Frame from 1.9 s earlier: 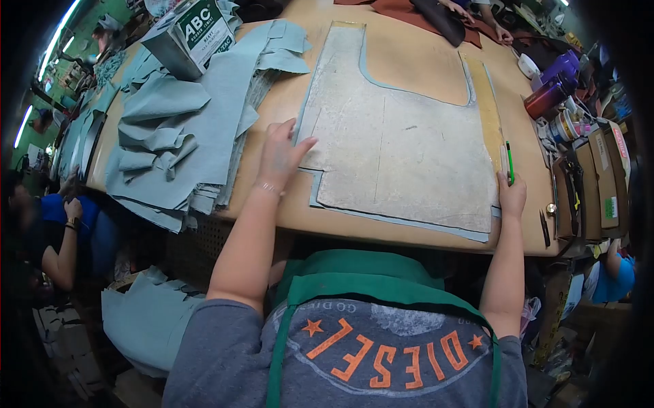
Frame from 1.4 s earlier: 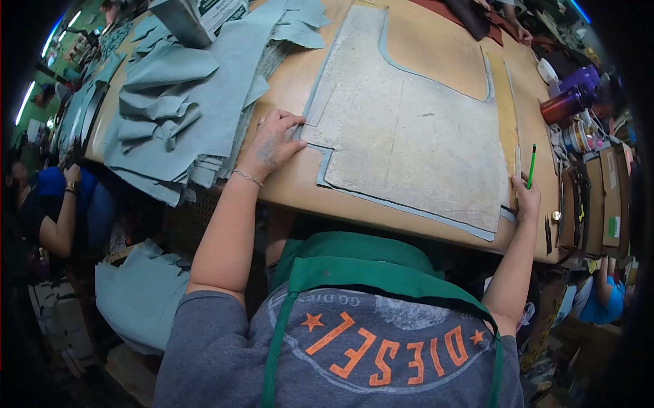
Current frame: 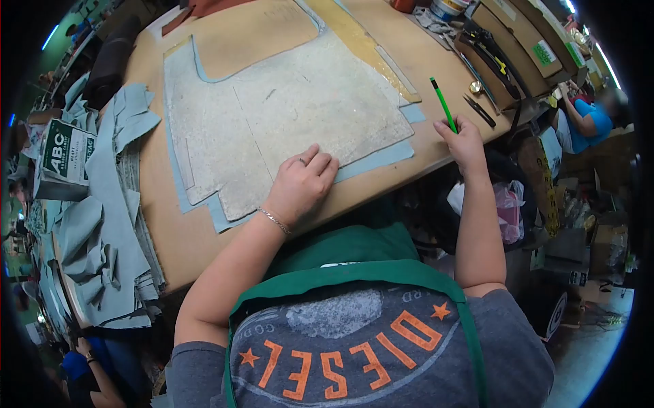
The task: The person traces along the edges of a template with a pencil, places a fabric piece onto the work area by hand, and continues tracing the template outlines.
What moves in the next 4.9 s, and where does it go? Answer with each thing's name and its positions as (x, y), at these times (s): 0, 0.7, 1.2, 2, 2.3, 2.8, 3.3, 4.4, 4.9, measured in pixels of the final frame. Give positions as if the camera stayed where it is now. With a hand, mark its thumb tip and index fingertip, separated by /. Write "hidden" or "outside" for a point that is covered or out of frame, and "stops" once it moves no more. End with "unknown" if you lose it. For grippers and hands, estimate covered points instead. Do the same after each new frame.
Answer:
U-shaped cardboard template: (274, 107) (264, 113) (265, 120) (269, 118) (269, 118) (274, 118) (270, 116) (273, 116) (276, 116)
green pencil: (443, 105) (414, 51) (402, 85) (410, 65) (404, 74) (401, 80) (396, 73) (410, 89) (413, 82)
left hand: (326, 177)/(334, 164) (191, 177)/(173, 169) (182, 162)/(165, 171) (190, 168)/(173, 172) (188, 168)/(170, 169) (186, 168)/(170, 166) (187, 165)/(174, 164) (186, 169)/(179, 167) (199, 174)/(185, 172)
right hand: (435, 123)/(442, 129) (412, 69)/(415, 74) (397, 108)/(415, 99) (402, 92)/(406, 86) (401, 97)/(409, 90) (395, 103)/(415, 92) (392, 92)/(411, 83) (408, 103)/(423, 95) (408, 94)/(425, 92)

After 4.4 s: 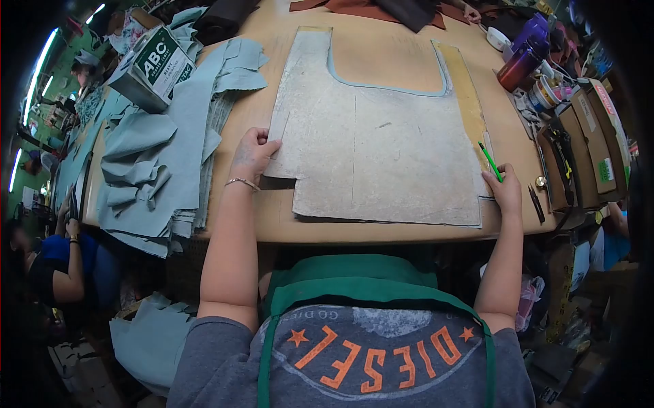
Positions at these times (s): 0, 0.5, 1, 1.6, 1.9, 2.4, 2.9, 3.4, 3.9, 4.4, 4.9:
U-shaped cardboard template: (380, 135) (381, 136) (381, 138) (378, 134) (379, 135) (371, 145) (389, 134) (388, 131) (387, 131) (385, 128) (385, 126)
green pencil: (490, 162) (495, 157) (497, 162) (491, 153) (507, 144) (486, 167) (503, 131) (504, 135) (500, 133) (497, 129) (493, 129)
left hand: (280, 140)/(271, 134) (288, 150)/(275, 142) (288, 166)/(268, 139) (272, 147)/(262, 136) (285, 133)/(275, 128) (276, 138)/(258, 130) (278, 130)/(265, 122) (294, 136)/(283, 127) (292, 134)/(284, 117) (286, 131)/(276, 116) (294, 133)/(274, 118)
right hand: (485, 173)/(499, 172) (488, 165)/(501, 170) (490, 169)/(504, 174) (485, 167)/(499, 168) (491, 157)/(500, 159) (474, 181)/(492, 178) (488, 148)/(499, 148) (489, 150)/(498, 149) (487, 145)/(496, 144) (485, 141)/(496, 140) (487, 143)/(491, 136)

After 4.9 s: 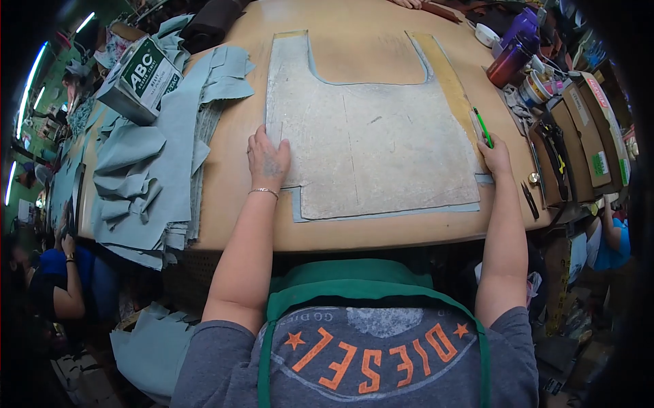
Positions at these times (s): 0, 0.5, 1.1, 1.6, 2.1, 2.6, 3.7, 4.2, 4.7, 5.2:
U-shaped cardboard template: (373, 130) (371, 128) (369, 130) (369, 134) (368, 134) (371, 136) (370, 135) (371, 136) (367, 141) (371, 132)
green pencil: (483, 128) (479, 133) (485, 126) (480, 138) (478, 133) (481, 141) (482, 144) (487, 144) (485, 161) (517, 163)
left hand: (282, 141)/(261, 127) (282, 137)/(260, 119) (281, 145)/(261, 123) (283, 150)/(259, 123) (283, 149)/(261, 124) (285, 154)/(268, 130) (281, 157)/(259, 127) (283, 168)/(265, 141) (289, 196)/(273, 165) (434, 209)/(439, 192)
right hand: (478, 142)/(482, 134) (474, 149)/(480, 141) (477, 145)/(480, 143) (476, 156)/(482, 148) (476, 156)/(482, 146) (478, 161)/(486, 146) (479, 157)/(483, 147) (476, 158)/(489, 158) (478, 174)/(487, 175) (505, 172)/(504, 172)

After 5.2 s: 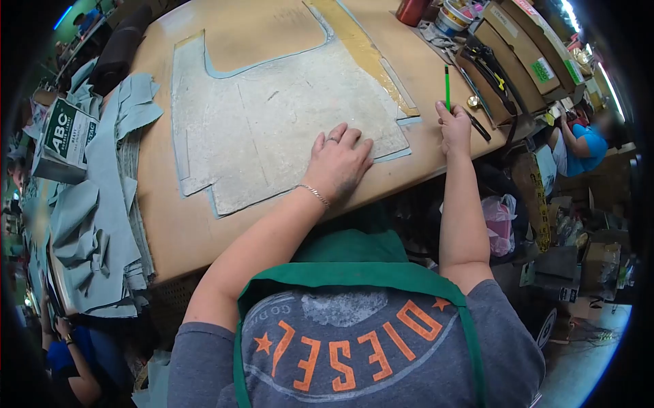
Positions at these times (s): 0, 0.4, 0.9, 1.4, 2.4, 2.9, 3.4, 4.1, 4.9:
green pencil: (448, 90) (409, 74) (404, 65) (398, 68) (408, 78) (413, 94) (400, 66) (410, 79) (388, 75)
left hand: (368, 162)/(367, 143) (227, 154)/(226, 140) (183, 179)/(177, 170) (191, 174)/(178, 168) (182, 148)/(173, 148) (179, 143)/(173, 138) (195, 146)/(173, 143) (184, 148)/(177, 142) (191, 151)/(169, 145)
right hand: (437, 102)/(436, 103) (406, 87)/(412, 86) (398, 81)/(403, 84) (393, 79)/(406, 83) (403, 97)/(415, 98) (409, 111)/(421, 110) (391, 89)/(402, 87) (399, 96)/(410, 94) (388, 84)/(399, 82)

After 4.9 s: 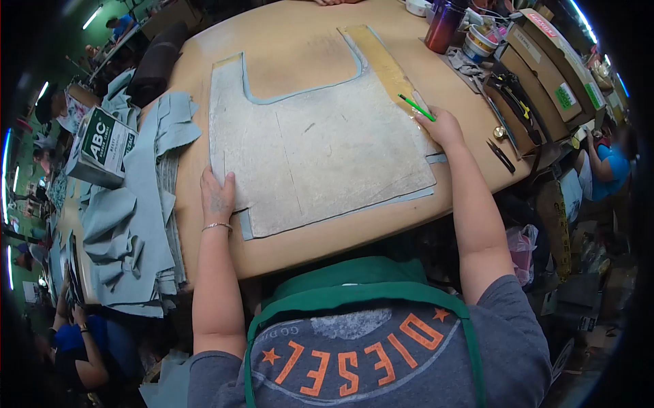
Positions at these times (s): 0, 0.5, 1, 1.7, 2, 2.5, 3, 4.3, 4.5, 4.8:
U-shaped cardboard template: (312, 138) (308, 137) (305, 139) (306, 141) (308, 138) (311, 139) (311, 142) (298, 145) (312, 140) (311, 140)
green pencil: (417, 108) (418, 111) (422, 109) (421, 113) (428, 110) (430, 110) (430, 112) (435, 109) (431, 109) (430, 110)
left hand: (229, 174)/(208, 166) (229, 167)/(210, 159) (229, 173)/(209, 164) (230, 177)/(210, 165) (232, 180)/(211, 169) (232, 181)/(209, 169) (229, 182)/(207, 166) (246, 235)/(234, 227) (252, 235)/(237, 223) (255, 236)/(237, 223)
right hand: (417, 117)/(428, 114) (416, 124)/(426, 111) (420, 128)/(425, 117) (425, 132)/(431, 122) (427, 129)/(431, 115) (430, 129)/(433, 123) (428, 129)/(433, 123) (427, 127)/(437, 121) (424, 129)/(435, 123) (420, 131)/(433, 126)

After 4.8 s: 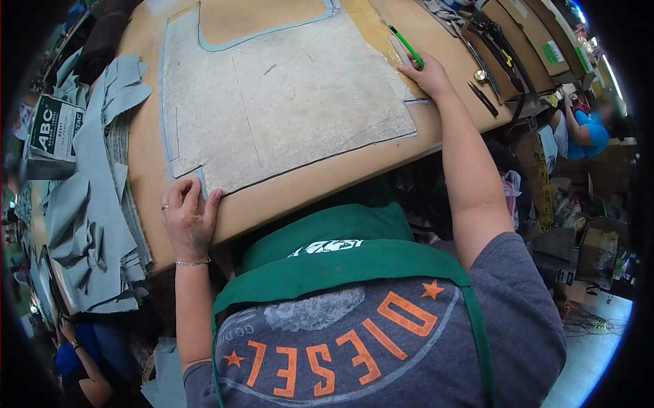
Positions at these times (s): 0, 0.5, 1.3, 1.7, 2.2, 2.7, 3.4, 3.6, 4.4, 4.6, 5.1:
green pencil: (407, 47) (404, 43) (408, 48) (426, 39) (200, 127) (198, 133) (203, 128) (191, 138) (251, 48) (208, 40) (194, 75)
left hand: (218, 194)/(196, 182) (389, 146)/(388, 111) (393, 143)/(387, 115) (221, 165)/(205, 142) (207, 195)/(165, 170) (208, 197)/(164, 169) (211, 199)/(165, 169) (213, 200)/(166, 170) (210, 156)/(184, 132) (151, 113)/(147, 110) outside
right hand: (397, 67)/(410, 64) (396, 66)/(408, 58) (403, 72)/(410, 62) (410, 38)/(403, 41) (186, 152)/(194, 153) (186, 158)/(194, 156) (188, 155)/(195, 153) (179, 162)/(184, 160) (237, 66)/(239, 72) (218, 51)/(225, 46) (212, 73)/(213, 66)

